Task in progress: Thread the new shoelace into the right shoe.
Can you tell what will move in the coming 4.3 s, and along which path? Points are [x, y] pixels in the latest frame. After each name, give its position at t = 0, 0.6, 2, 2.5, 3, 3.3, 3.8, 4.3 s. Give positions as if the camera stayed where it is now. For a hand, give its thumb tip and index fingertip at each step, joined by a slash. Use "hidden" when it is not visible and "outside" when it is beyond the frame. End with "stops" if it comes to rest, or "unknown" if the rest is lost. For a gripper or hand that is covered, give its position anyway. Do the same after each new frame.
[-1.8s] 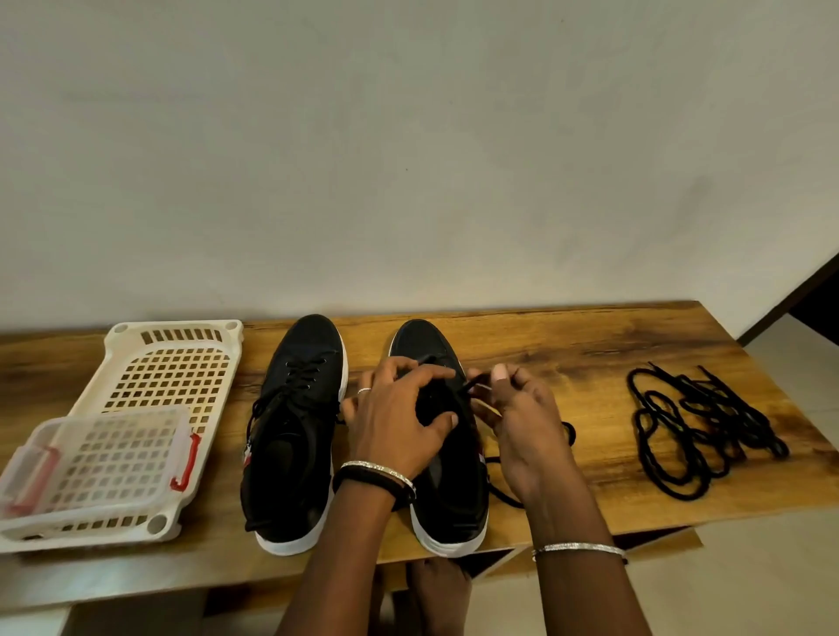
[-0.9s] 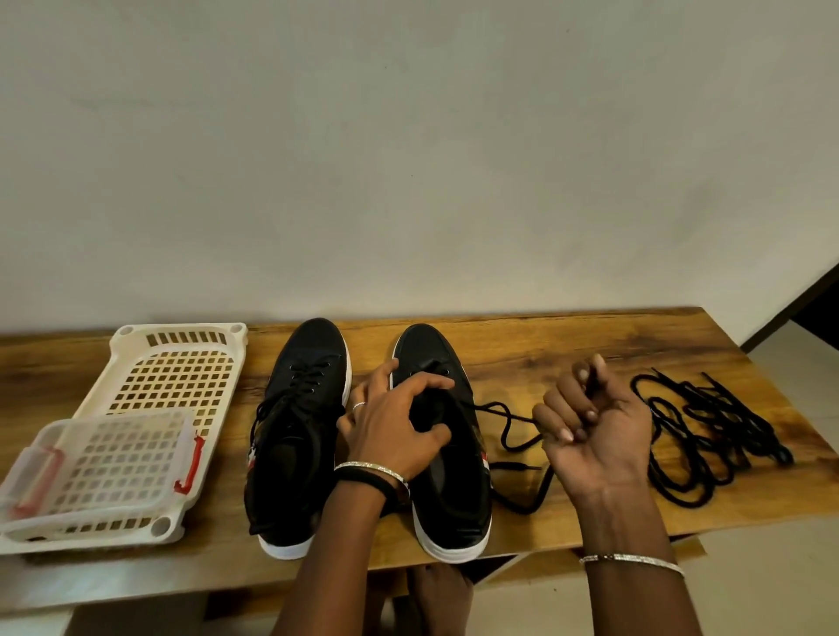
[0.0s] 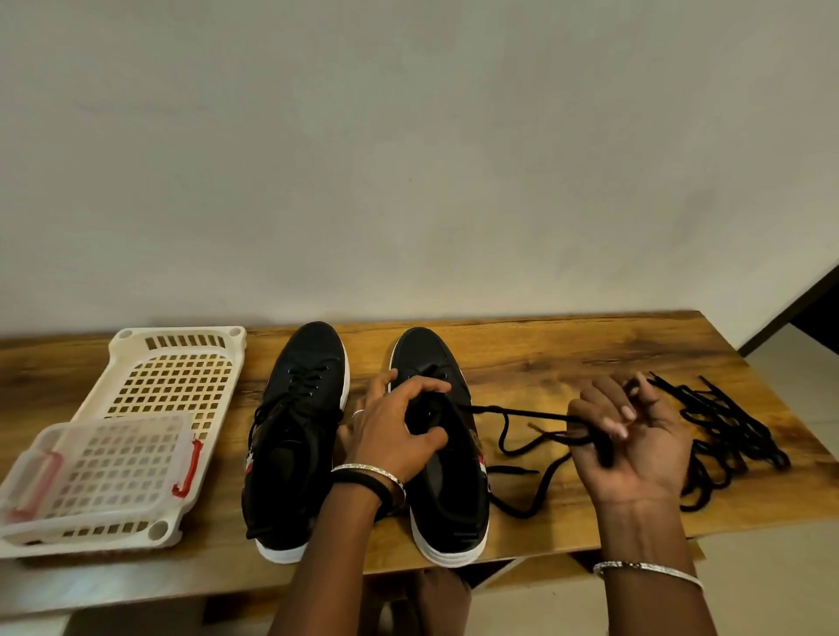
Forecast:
black shoelace: [522, 416] [489, 417] [482, 395] [484, 389] [481, 394] [483, 408] [483, 435] [448, 425]
left hand: [447, 431]/[453, 381] [445, 432]/[452, 382] [445, 430]/[453, 382] [479, 387]/[471, 377] [373, 372]/[378, 384] [379, 374]/[387, 373] [411, 414]/[412, 398] [434, 423]/[432, 409]
right hand: [624, 374]/[632, 391] [468, 411]/[464, 420] [515, 372]/[499, 374] [500, 369]/[472, 368] [706, 400]/[675, 393] [716, 412]/[703, 388] [510, 364]/[490, 359] [449, 438]/[449, 426]

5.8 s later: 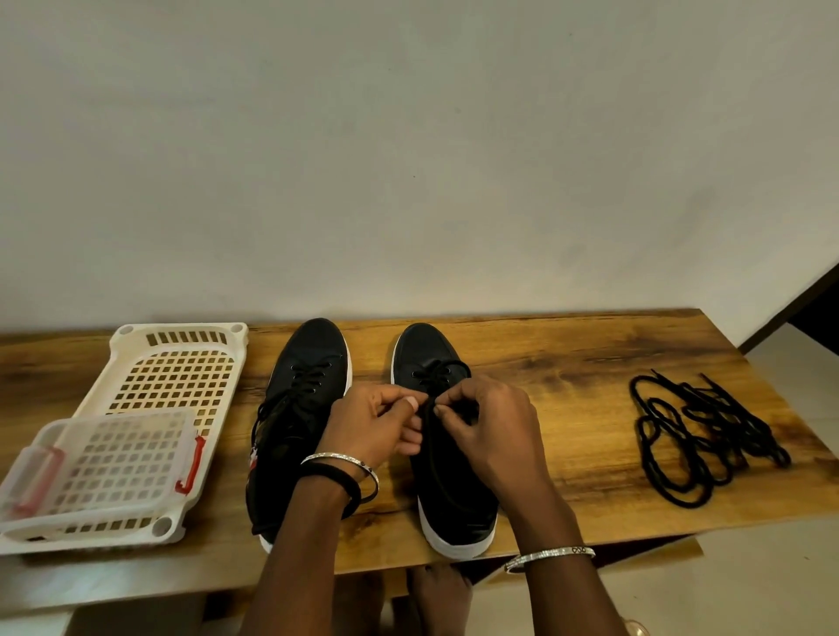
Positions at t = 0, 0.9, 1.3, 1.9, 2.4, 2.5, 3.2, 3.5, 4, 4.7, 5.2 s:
black sneaker with white sole: [443, 445] [446, 441] [445, 441] [445, 440] [446, 440] [445, 440] [436, 443] [433, 443] [427, 448] [425, 455] [417, 457]
black shoelace: [438, 400] [445, 383] [446, 386] [446, 386] [442, 389] [441, 391] [432, 395] [424, 396] [424, 396] [421, 402] [420, 404]
left hand: [414, 403]/[425, 399] [407, 361]/[404, 367] [393, 336]/[420, 361] [421, 378]/[415, 403] [433, 397]/[422, 373] [429, 401]/[418, 396] [401, 363]/[404, 382] [388, 369]/[398, 375] [411, 383]/[389, 369] [435, 422]/[407, 413] [420, 442]/[410, 405]
right hand: [438, 404]/[437, 399] [464, 413]/[464, 386] [454, 415]/[466, 369] [455, 420]/[474, 374] [454, 424]/[470, 392] [458, 421]/[468, 396] [470, 402]/[472, 402] [438, 427]/[441, 386] [450, 415]/[453, 419] [457, 402]/[463, 412] [415, 448]/[414, 423]

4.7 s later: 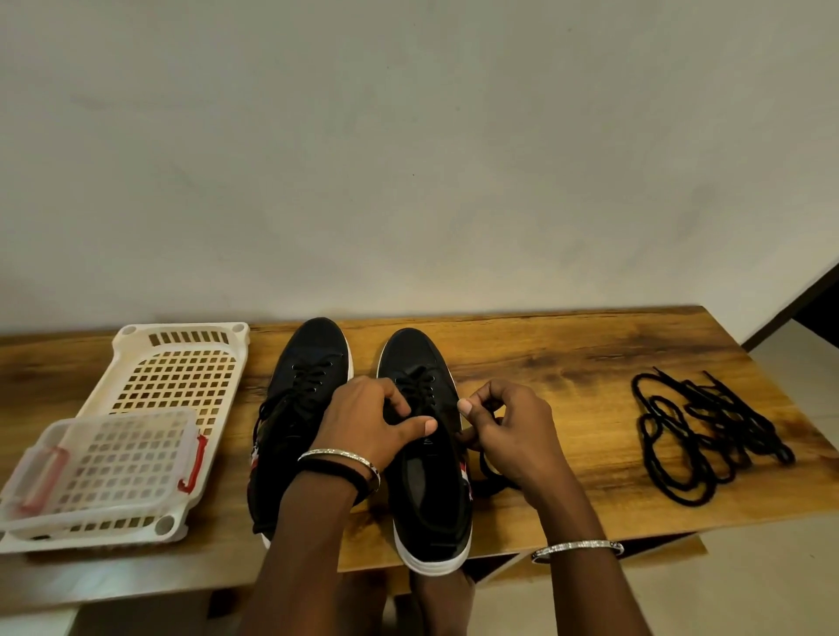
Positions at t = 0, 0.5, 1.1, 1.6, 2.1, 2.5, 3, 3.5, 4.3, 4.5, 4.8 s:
black sneaker with white sole: [426, 452] [414, 455] [411, 456] [412, 457] [422, 455] [424, 454] [443, 464] stops
black shoelace: [422, 400] [420, 402] [416, 403] [414, 406] [431, 406] [429, 401] [432, 399] [454, 396] [519, 318] [632, 228] hidden
left hand: [436, 420]/[408, 411] [420, 440]/[411, 403] [417, 449]/[402, 389] [408, 451]/[415, 398] [414, 421]/[419, 388] [406, 413]/[401, 421] [402, 400]/[395, 419] [400, 334]/[408, 373] outside/[443, 84] unknown
right hand: [458, 400]/[464, 410] [416, 446]/[414, 421] [425, 454]/[433, 456] [415, 458]/[419, 456] [434, 452]/[438, 437] [438, 446]/[448, 421] [471, 405]/[468, 425] [513, 347]/[490, 367] [642, 70]/[597, 132] outside unknown

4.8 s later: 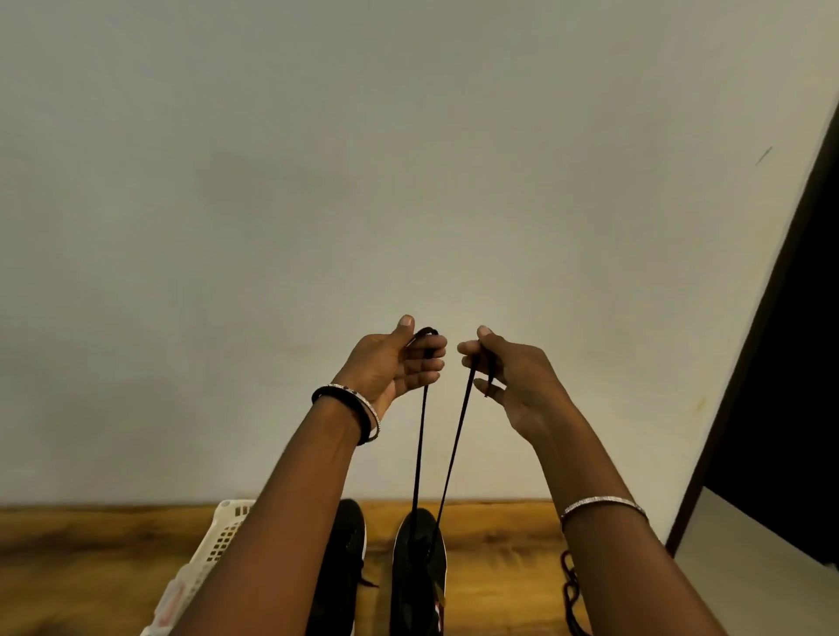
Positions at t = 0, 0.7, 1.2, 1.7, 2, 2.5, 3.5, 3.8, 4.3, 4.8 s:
black shoelace: [454, 445] [460, 424] [467, 448] [476, 464] [478, 458] [466, 439] [443, 455] [446, 457] [436, 522] [432, 523]
left hand: [410, 315]/[442, 344] [446, 339]/[434, 312] [459, 346]/[465, 347] [464, 367]/[463, 361] [437, 370]/[442, 369] [430, 338]/[434, 352] [392, 404]/[390, 426] [388, 416]/[387, 435] [385, 498]/[370, 494] [366, 485]/[369, 501]
right hand: [482, 328]/[466, 345] [470, 330]/[466, 321] [469, 332]/[456, 348] [465, 352]/[460, 374] [457, 357]/[459, 384] [461, 357]/[450, 373] [478, 471]/[485, 475] [503, 439]/[497, 455] [491, 501]/[501, 511] [479, 515]/[473, 518]

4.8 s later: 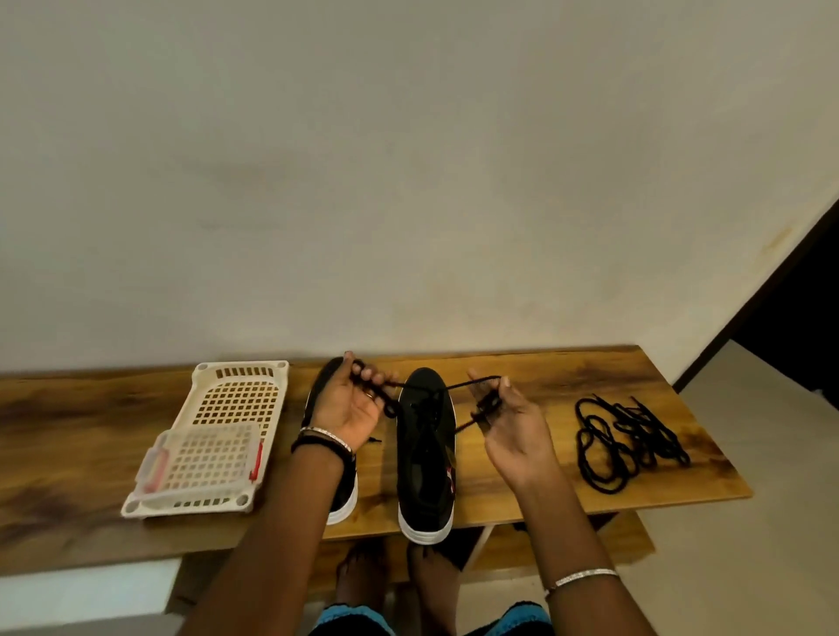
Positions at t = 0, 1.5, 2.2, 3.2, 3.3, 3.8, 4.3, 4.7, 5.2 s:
black shoelace: [438, 389] [428, 428] [429, 431] [428, 427] [427, 426] [440, 401] [433, 401] stops
left hand: [354, 349]/[358, 369] [390, 418]/[402, 422] [416, 423]/[415, 423] [412, 406]/[408, 432] [407, 397]/[411, 424] [411, 381]/[427, 393] [427, 394]/[437, 393] [429, 399]/[414, 398] [429, 403]/[421, 392]
right hand: [496, 378]/[489, 383] [448, 430]/[448, 432] [440, 432]/[446, 432] [450, 425]/[451, 450] [453, 406]/[447, 429] [449, 380]/[434, 386] [438, 390]/[427, 383] [431, 397]/[436, 396] [428, 408]/[424, 402]

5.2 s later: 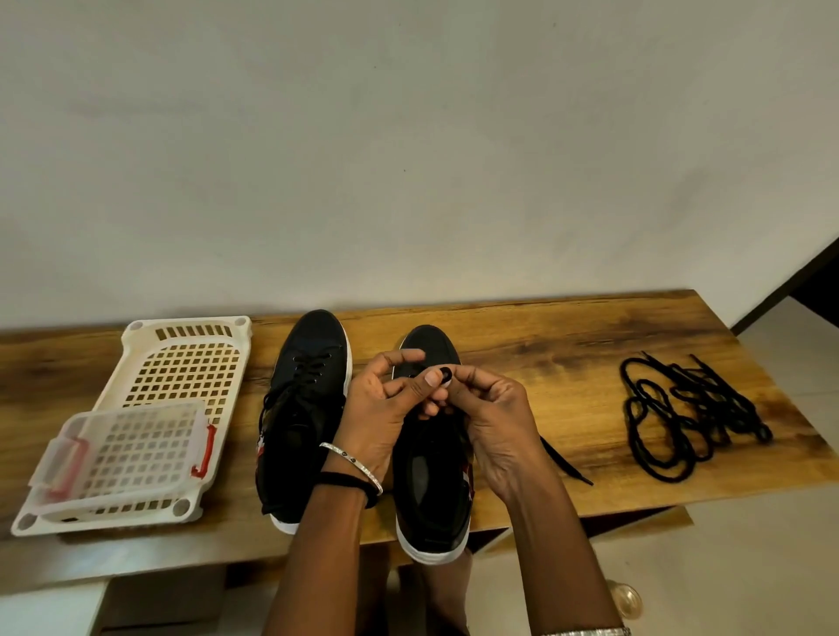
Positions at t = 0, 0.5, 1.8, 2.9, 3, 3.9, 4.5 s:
black shoelace: [444, 379] [439, 380] [436, 388] [442, 394] [442, 396] [444, 403] [442, 394]
left hand: [439, 376]/[425, 359] [439, 373]/[423, 378] [427, 379]/[438, 391] [382, 357]/[400, 376] [375, 358]/[387, 379] [410, 353]/[414, 379] [437, 366]/[431, 382]
right hand: [437, 383]/[431, 373] [445, 362]/[433, 371] [441, 398]/[448, 387] [494, 369]/[495, 377] [496, 373]/[499, 380] [477, 364]/[475, 387] [456, 387]/[450, 390]

